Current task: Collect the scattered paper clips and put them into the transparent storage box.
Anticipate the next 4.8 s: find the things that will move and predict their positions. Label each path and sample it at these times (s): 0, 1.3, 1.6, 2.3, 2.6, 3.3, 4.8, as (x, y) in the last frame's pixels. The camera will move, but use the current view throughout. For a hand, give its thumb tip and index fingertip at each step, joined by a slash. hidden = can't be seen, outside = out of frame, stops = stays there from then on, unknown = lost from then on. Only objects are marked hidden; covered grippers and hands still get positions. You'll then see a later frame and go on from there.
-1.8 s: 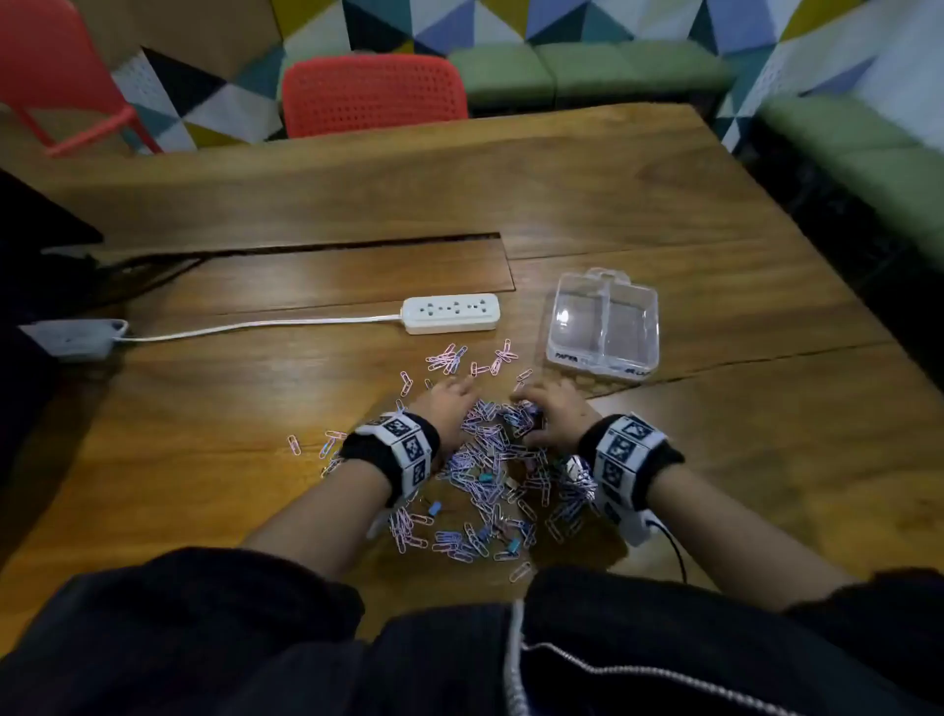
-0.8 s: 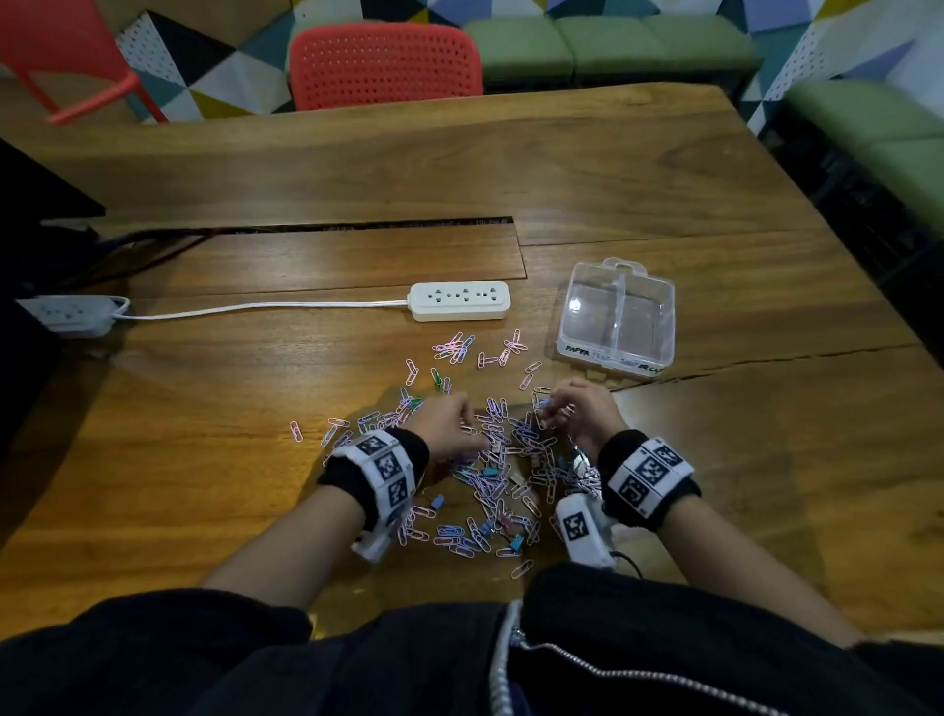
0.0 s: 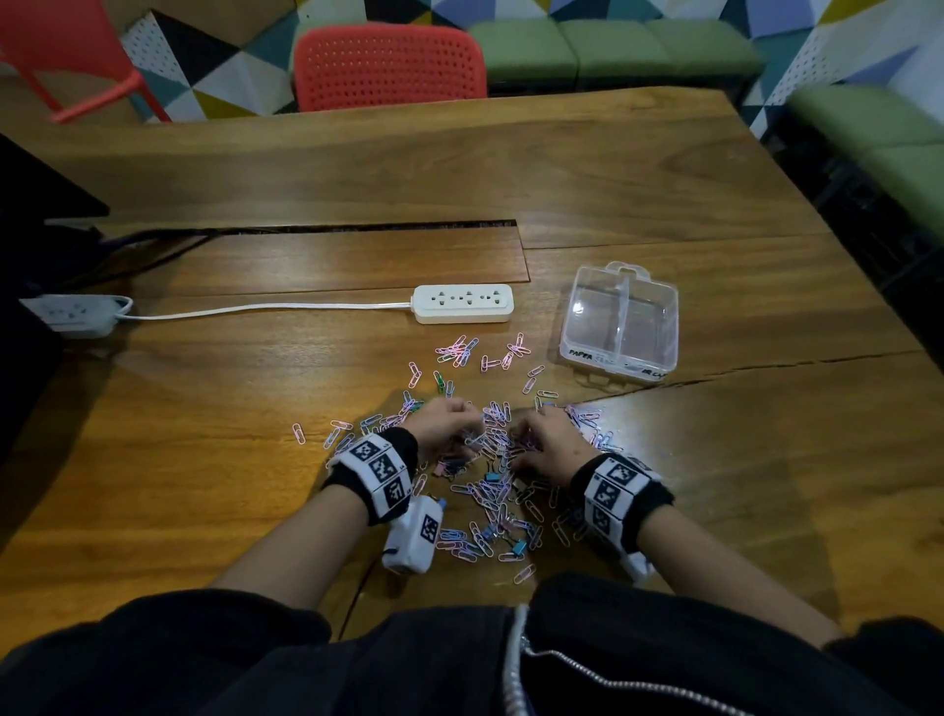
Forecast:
bunch of paper clips: hidden hidden (488, 422) (504, 433) (510, 437) hidden (590, 333)
left hand: (485, 427)/(481, 422) (476, 405)/(477, 412) (505, 395)/(497, 415) (525, 426)/(519, 443) (525, 425)/(528, 420) (539, 452)/(529, 443) (564, 388)/(547, 363)
right hand: (509, 459)/(516, 431) (516, 460)/(524, 440) (528, 439)/(532, 443) (589, 423)/(579, 432) (552, 449)/(550, 446) (569, 412)/(574, 424) (592, 423)/(577, 394)

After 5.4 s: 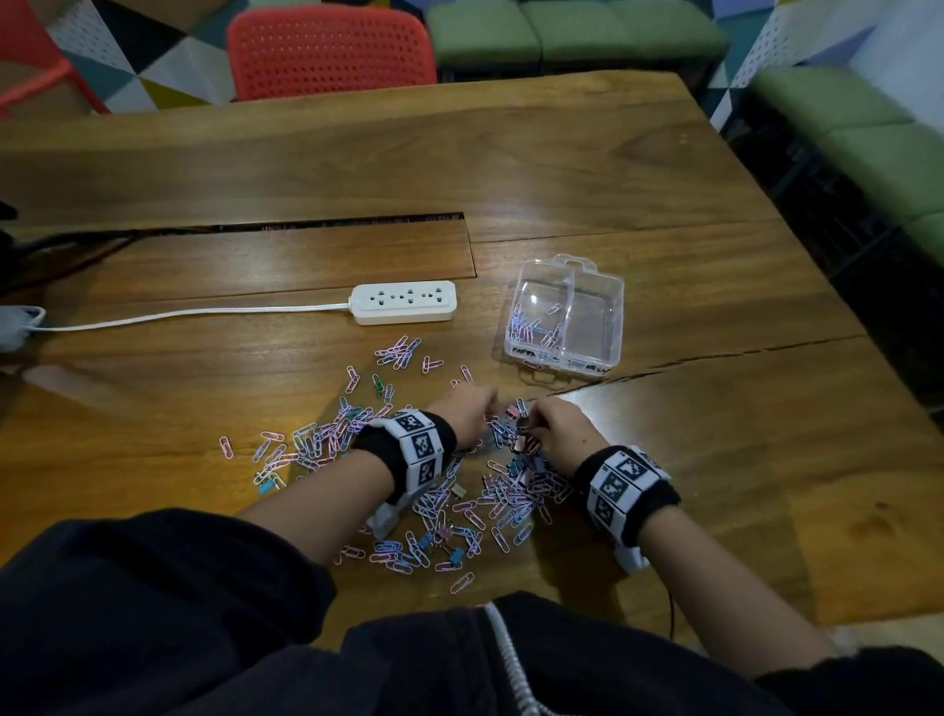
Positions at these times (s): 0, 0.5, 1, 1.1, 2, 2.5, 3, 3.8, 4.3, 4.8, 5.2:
bunch of paper clips: hidden hidden hidden hidden (565, 419) hidden hidden (548, 410) (554, 413) (560, 416) (565, 418)
left hand: (482, 418)/(490, 407) (470, 402)/(476, 405) (526, 386)/(516, 395) (539, 412)/(522, 389) (469, 383)/(472, 389) (518, 413)/(513, 403) (510, 397)/(506, 413) (505, 449)/(506, 427) (503, 414)/(493, 415) (512, 414)/(513, 424) (514, 440)/(502, 436)
right hand: (535, 427)/(530, 427) (562, 430)/(558, 428) (546, 444)/(550, 439) (548, 441)/(551, 436) (563, 401)/(547, 401) (538, 374)/(526, 370) (529, 389)/(533, 391) (538, 422)/(537, 418) (539, 438)/(533, 437) (532, 443)/(538, 447) (565, 414)/(554, 415)

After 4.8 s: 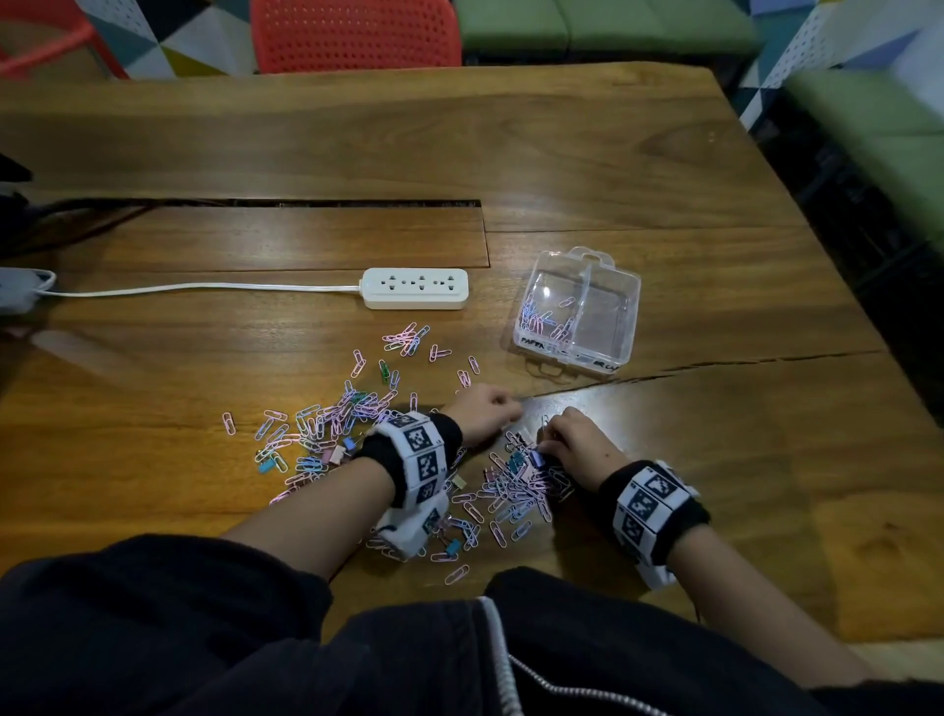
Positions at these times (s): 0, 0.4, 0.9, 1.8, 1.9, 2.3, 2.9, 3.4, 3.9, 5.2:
bunch of paper clips: hidden hidden hidden hidden hidden hidden (474, 452) (493, 485) hidden hidden
bunch of paper clips: (567, 414) (572, 417) (578, 429) (591, 454) (592, 467) (576, 466) (555, 483) (570, 488) (587, 494) (550, 491)
left hand: (519, 409)/(518, 419) (519, 435)/(506, 430) (491, 422)/(490, 420) (521, 438)/(514, 423) (522, 444)/(516, 421) (536, 497)/(525, 458) (500, 429)/(489, 441) (514, 499)/(496, 469) (496, 449)/(487, 471) (503, 480)/(485, 494)
right hand: (536, 439)/(542, 444) (572, 413)/(560, 413) (538, 431)/(541, 432) (590, 451)/(573, 447) (580, 450)/(574, 460) (558, 479)/(568, 469) (539, 492)/(552, 472) (554, 472)/(562, 478) (570, 461)/(567, 482) (543, 483)/(551, 486)

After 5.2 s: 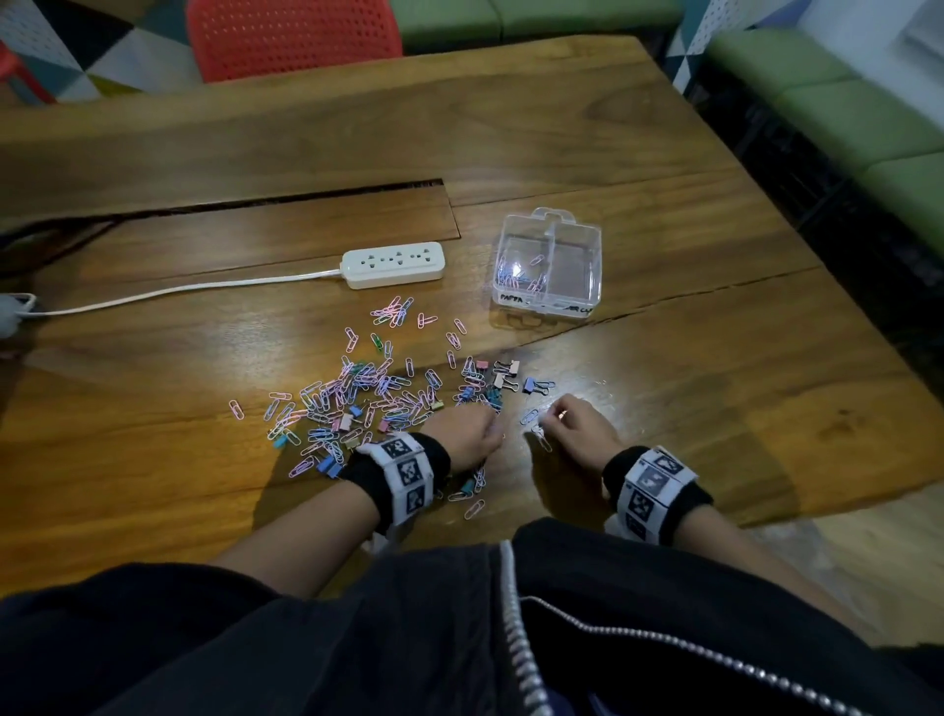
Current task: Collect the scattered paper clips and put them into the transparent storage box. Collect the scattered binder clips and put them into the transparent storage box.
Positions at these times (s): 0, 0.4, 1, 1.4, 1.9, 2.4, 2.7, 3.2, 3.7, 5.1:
bunch of paper clips: hidden (456, 383) (512, 263) (520, 269) stops
bunch of paper clips: (547, 422) (537, 417) (538, 262) (532, 268) (532, 268) hidden hidden hidden hidden hidden
blue binder clip: (534, 385) (534, 385) (534, 385) (534, 385) (532, 385) (534, 382) (542, 368) stops
left hand: (503, 418)/(489, 434) (465, 366)/(469, 371) (521, 216)/(544, 226) (528, 238)/(534, 234) (504, 345)/(517, 316) (520, 375)/(512, 365) (504, 374)/(511, 362) (507, 408)/(508, 371) (494, 393)/(489, 385) (487, 424)/(475, 416)
right hand: (539, 416)/(547, 420) (537, 426)/(543, 427) (526, 225)/(510, 242) (543, 269)/(536, 277) (544, 395)/(543, 379) (544, 389)/(543, 379) (557, 364)/(559, 356) (543, 432)/(535, 407) (541, 425)/(539, 421) (543, 414)/(537, 404)

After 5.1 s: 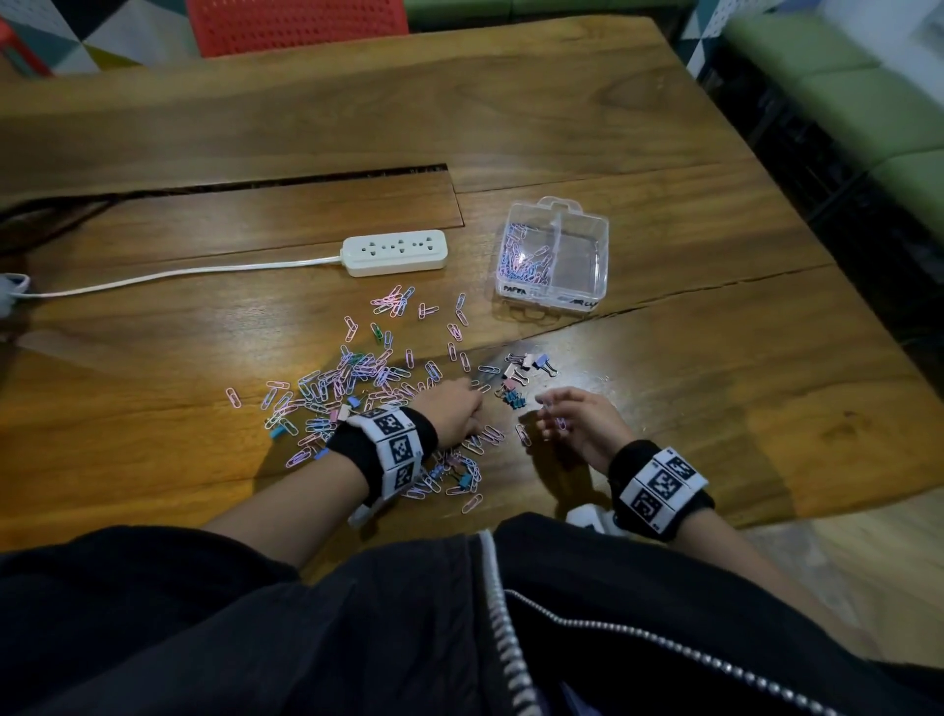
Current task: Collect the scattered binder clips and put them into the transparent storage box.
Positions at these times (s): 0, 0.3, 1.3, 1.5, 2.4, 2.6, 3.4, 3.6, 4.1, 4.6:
bunch of paper clips: hidden (444, 402) (412, 410) hidden hidden hidden hidden hidden (433, 371) hidden
bunch of paper clips: (561, 424) hidden hidden hidden (509, 364) (513, 377) (513, 383) (513, 385) (513, 389) hidden
left hand: (487, 418)/(474, 410) (453, 385)/(457, 380) (432, 399)/(425, 388) (448, 398)/(441, 402) (468, 416)/(459, 403) (439, 376)/(438, 386) (453, 405)/(440, 401) (457, 399)/(447, 409) (449, 353)/(448, 360) (468, 391)/(463, 382)
right hand: (544, 410)/(538, 400) (541, 425)/(531, 415) (496, 413)/(497, 424) (469, 435)/(484, 422) (503, 376)/(490, 355) (495, 359)/(484, 359) (504, 420)/(510, 412) (502, 419)/(505, 420) (502, 376)/(504, 377) (481, 401)/(485, 386)

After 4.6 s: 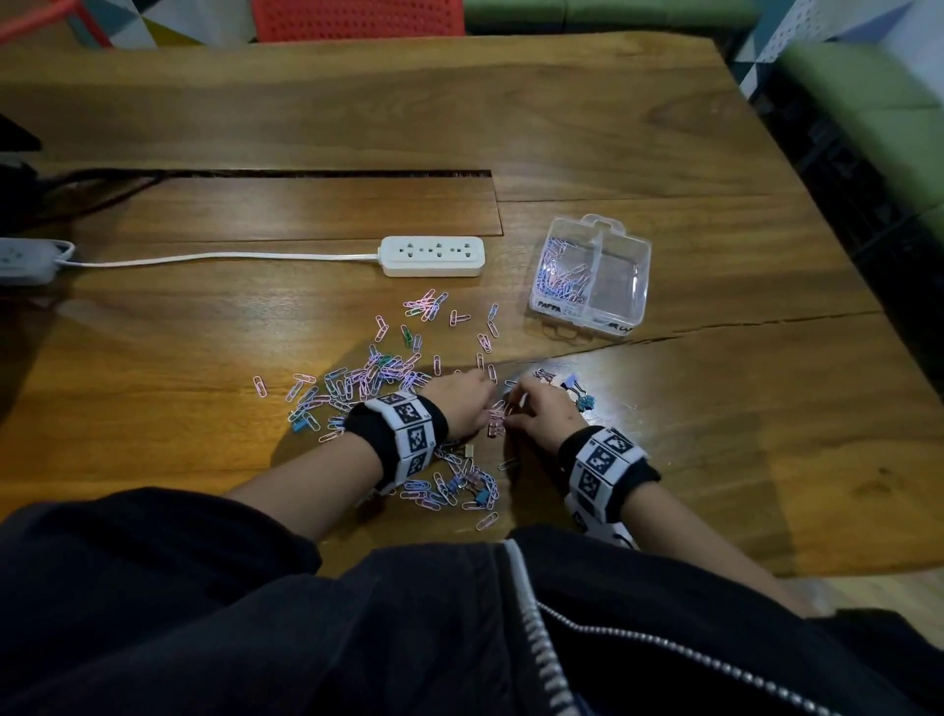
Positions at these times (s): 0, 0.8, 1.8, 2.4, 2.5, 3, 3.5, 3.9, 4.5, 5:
bunch of paper clips: hidden hidden hidden (442, 358) (442, 358) hidden hidden hidden (563, 268) (567, 287)
bunch of paper clips: hidden hidden (544, 379) (537, 375) (536, 374) (530, 371) (546, 336) (558, 310) (574, 274) (574, 287)
left hand: (494, 406)/(489, 395) (465, 383)/(463, 371) (490, 386)/(482, 388) (447, 337)/(448, 337) (445, 333)/(452, 338) (468, 365)/(453, 364) (464, 380)/(443, 382) (468, 343)/(464, 356) (586, 205)/(577, 241) (600, 225)/(580, 252)
right hand: (505, 417)/(511, 402) (539, 421)/(526, 422) (541, 383)/(530, 367) (508, 389)/(516, 383) (512, 384)/(512, 385) (510, 341)/(517, 359) (469, 370)/(479, 369) (498, 351)/(503, 367) (562, 254)/(561, 251) (591, 281)/(579, 267)

